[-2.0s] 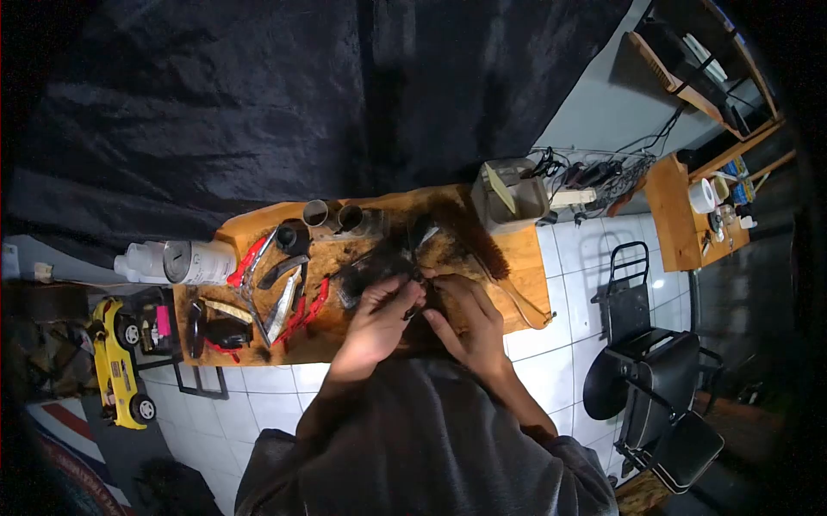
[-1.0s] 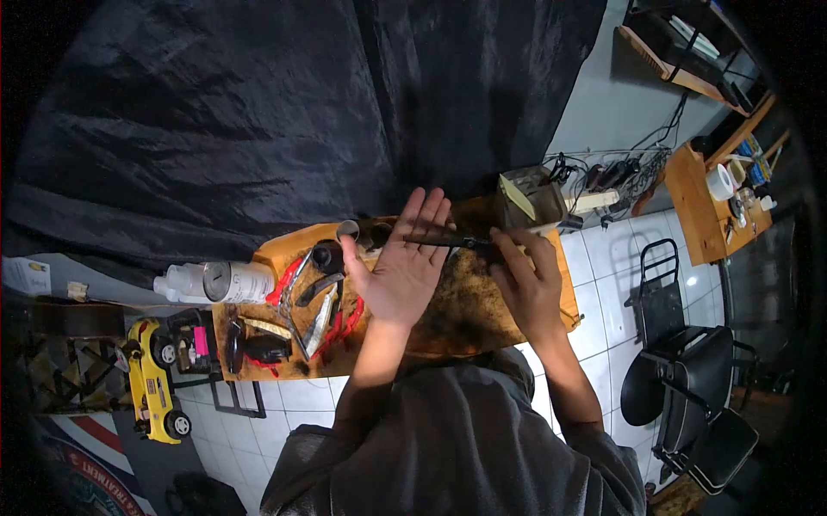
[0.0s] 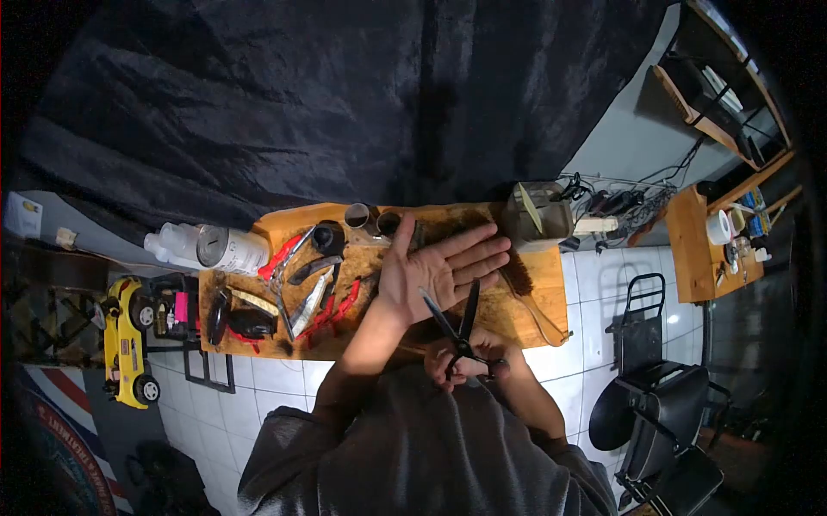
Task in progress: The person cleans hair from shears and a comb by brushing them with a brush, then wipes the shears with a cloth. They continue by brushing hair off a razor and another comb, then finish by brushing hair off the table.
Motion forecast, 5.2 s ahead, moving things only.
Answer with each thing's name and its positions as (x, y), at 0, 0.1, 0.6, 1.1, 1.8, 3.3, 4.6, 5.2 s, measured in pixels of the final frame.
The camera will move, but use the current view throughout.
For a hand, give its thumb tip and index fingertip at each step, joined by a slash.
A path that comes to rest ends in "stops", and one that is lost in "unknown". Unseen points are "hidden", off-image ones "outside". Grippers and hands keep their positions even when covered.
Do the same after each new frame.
black thinning shears: (461, 341) (459, 330) (483, 311) (481, 308) (476, 315) (453, 284) (498, 283) (569, 296)
left hand: (406, 211)/(491, 228) (409, 213)/(494, 234) (418, 241)/(468, 240) (438, 266)/(455, 262) (470, 273)/(488, 266) (376, 210)/(455, 206) (493, 291)/(493, 286) (570, 239)/(572, 254)
right hand: (501, 375)/(440, 372) (499, 374)/(438, 366) (537, 336)/(452, 337) (542, 331)/(448, 337) (534, 324)/(450, 352) (477, 315)/(482, 276) (488, 318)/(497, 296) (562, 337)/(609, 281)

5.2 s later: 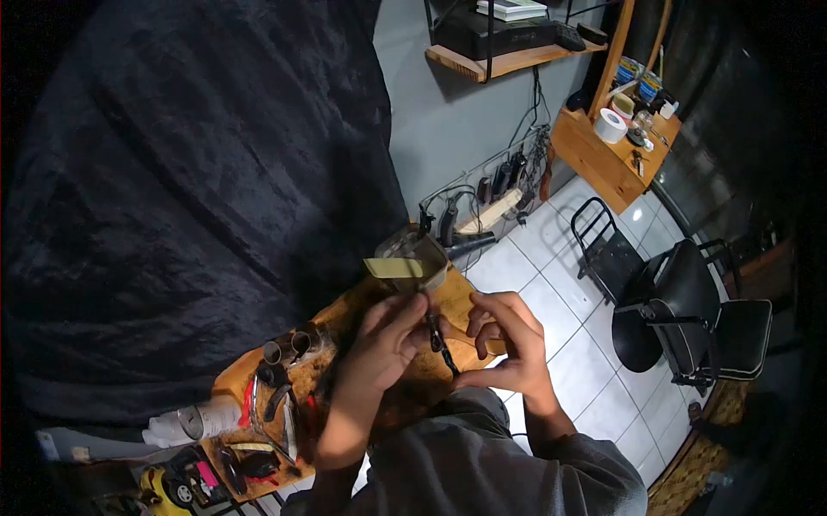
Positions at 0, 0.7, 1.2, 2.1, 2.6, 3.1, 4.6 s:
black thinning shears: (439, 341) (422, 221) (418, 215) (416, 220) (420, 224) (429, 228) hidden
large wooden brush with brown bristles: (452, 330) (452, 330) (452, 330) (452, 330) (452, 330) (452, 330) (401, 334)
left hand: (414, 291)/(428, 298) (427, 238)/(408, 192) (424, 225)/(414, 192) (416, 231)/(412, 202) (412, 240)/(408, 207) (421, 241)/(414, 209) (382, 392)/(377, 385)
right hand: (452, 378)/(468, 306) (437, 230)/(439, 209) (450, 214)/(449, 193) (435, 230)/(429, 209) (438, 237)/(429, 211) (438, 240)/(432, 205) (446, 338)/(447, 317)

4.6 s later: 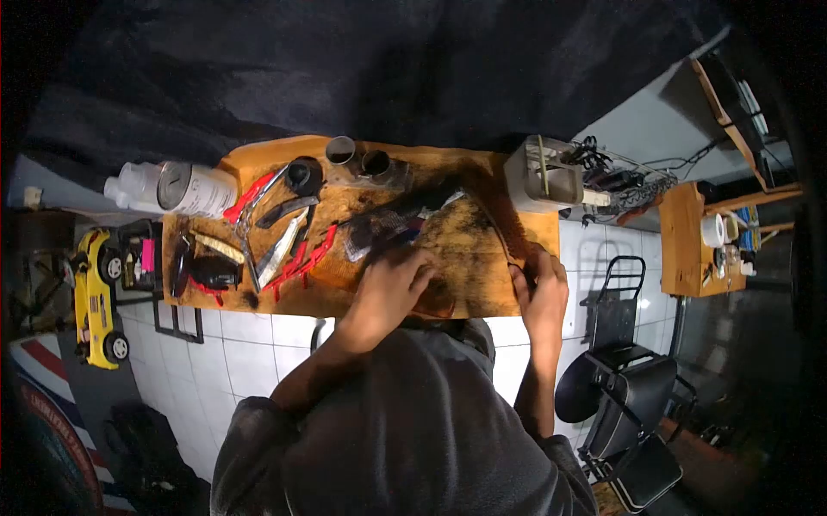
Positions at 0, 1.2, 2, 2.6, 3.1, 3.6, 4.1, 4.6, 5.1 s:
large wooden brush with brown bristles: (507, 232) (486, 204) (452, 208) (494, 211) (618, 236) (606, 236) (447, 295) (561, 243) (522, 254)
blue and purple comb with black brush end: (394, 233) hidden hidden (432, 248) (464, 234) (442, 240) (431, 236) (418, 235) (413, 220)
left hand: (430, 274)/(428, 263) (435, 216)/(418, 185) (443, 269)/(449, 235) (422, 258)/(425, 222) (460, 257)/(465, 248) (446, 243)/(451, 249) (440, 238)/(436, 232) (429, 238)/(434, 229) (430, 230)/(443, 223)
right hand: (520, 267)/(536, 249) (495, 259)/(508, 246) (461, 262)/(471, 222) (477, 265)/(484, 241) (519, 270)/(548, 272) (550, 280)/(552, 260) (467, 337)/(480, 285) (560, 285)/(580, 257) (526, 294)/(538, 269)

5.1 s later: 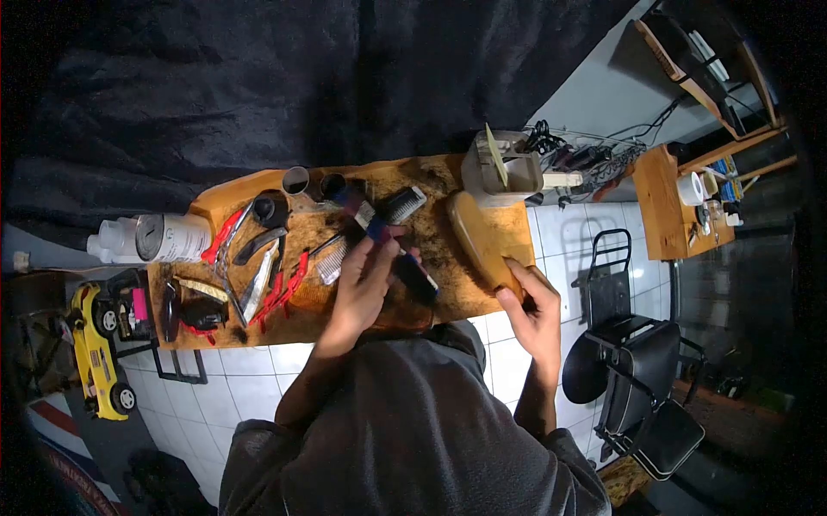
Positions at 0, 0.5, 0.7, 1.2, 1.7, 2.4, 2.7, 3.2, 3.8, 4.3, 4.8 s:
large wooden brush with brown bristles: (486, 252) (486, 250) (430, 276) (405, 279) (405, 276) (465, 231) (410, 278) (445, 249) (427, 260) (438, 251) (446, 246)
blue and purple comb with black brush end: (380, 235) (406, 249) (429, 231) (418, 247) (425, 247) (404, 266) (415, 243) (394, 262) (390, 273) (392, 271) (402, 268)
left hand: (392, 243)/(404, 234) (408, 256)/(420, 244) (415, 295)/(421, 275) (398, 316)/(403, 277) (401, 309)/(403, 275) (395, 304)/(397, 276) (395, 300)/(395, 269) (397, 283)/(402, 268) (386, 290)/(392, 270) (387, 296)/(391, 276) (391, 283)/(396, 282)
right hand: (497, 290)/(507, 263) (492, 293)/(502, 268) (462, 315)/(468, 281) (439, 319)/(445, 285) (438, 319)/(448, 282) (474, 277)/(489, 250) (442, 319)/(453, 283) (469, 293)/(461, 282) (449, 304)/(456, 268) (459, 292)/(463, 266) (461, 289)/(470, 258)

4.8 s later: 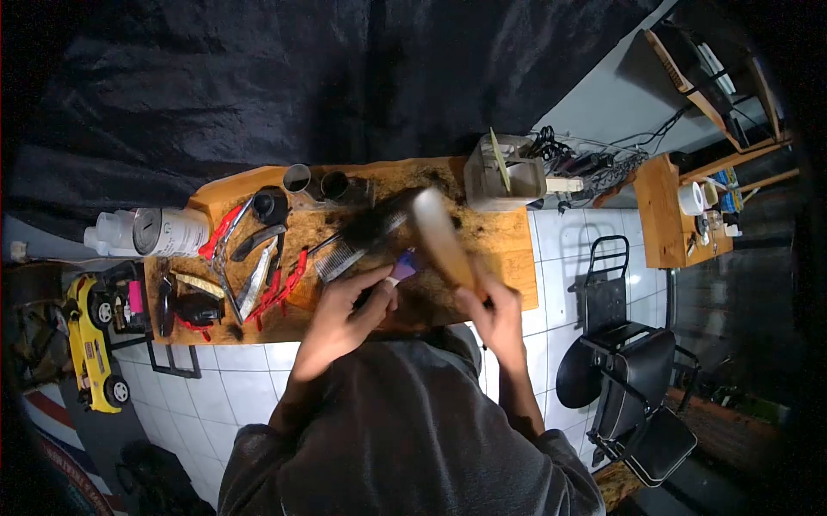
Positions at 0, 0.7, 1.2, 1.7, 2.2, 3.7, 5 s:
blue and purple comb with black brush end: (402, 270) (355, 242) (366, 257) (388, 262) (403, 274) (419, 291) (389, 261)
left hand: (391, 285)/(396, 284) (338, 261)/(354, 273) (358, 265)/(369, 279) (376, 269)/(385, 281) (389, 280)/(397, 288) (410, 300)/(407, 308) (373, 271)/(384, 272)
right hand: (461, 292)/(471, 262) (458, 297)/(470, 254) (451, 295)/(465, 248) (449, 301)/(463, 256) (443, 304)/(459, 259) (443, 308)/(463, 261) (454, 304)/(469, 265)

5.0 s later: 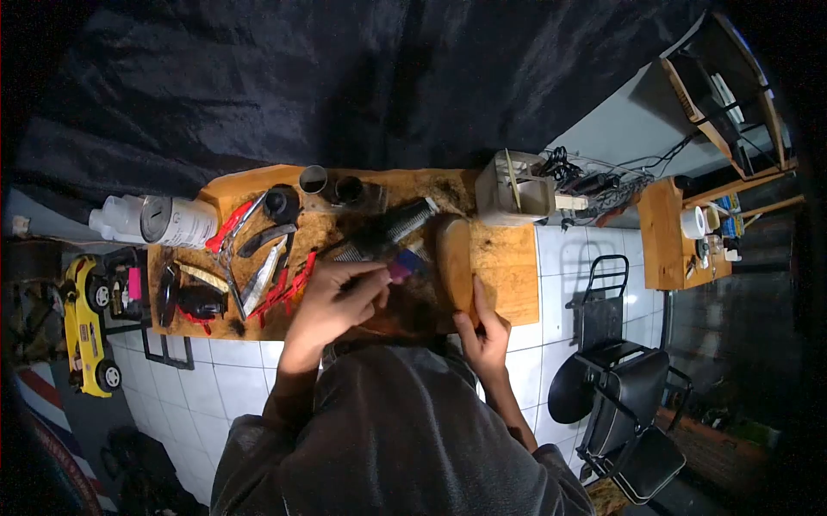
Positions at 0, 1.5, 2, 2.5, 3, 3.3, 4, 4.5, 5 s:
large wooden brush with brown bristles: (455, 267) (428, 280) (485, 259) (485, 260) (484, 255) (454, 260) (428, 268) (426, 274) (418, 286)
blue and purple comb with black brush end: (401, 268) (444, 258) (424, 320) (420, 307) (410, 275) (403, 273) (409, 304) (410, 305) (399, 311)
left hand: (385, 277)/(394, 278) (403, 305)/(401, 286) (406, 335)/(413, 311) (410, 274)/(407, 247) (430, 299)/(434, 295) (407, 291)/(416, 284) (403, 311)/(412, 320) (400, 306)/(407, 327) (390, 308)/(408, 316)
right hand: (459, 314)/(477, 277) (445, 327)/(454, 287) (466, 310)/(476, 279) (463, 316)/(470, 297) (454, 301)/(459, 291) (458, 312)/(470, 271) (445, 314)/(452, 271) (443, 313)/(449, 271) (444, 321)/(448, 280)

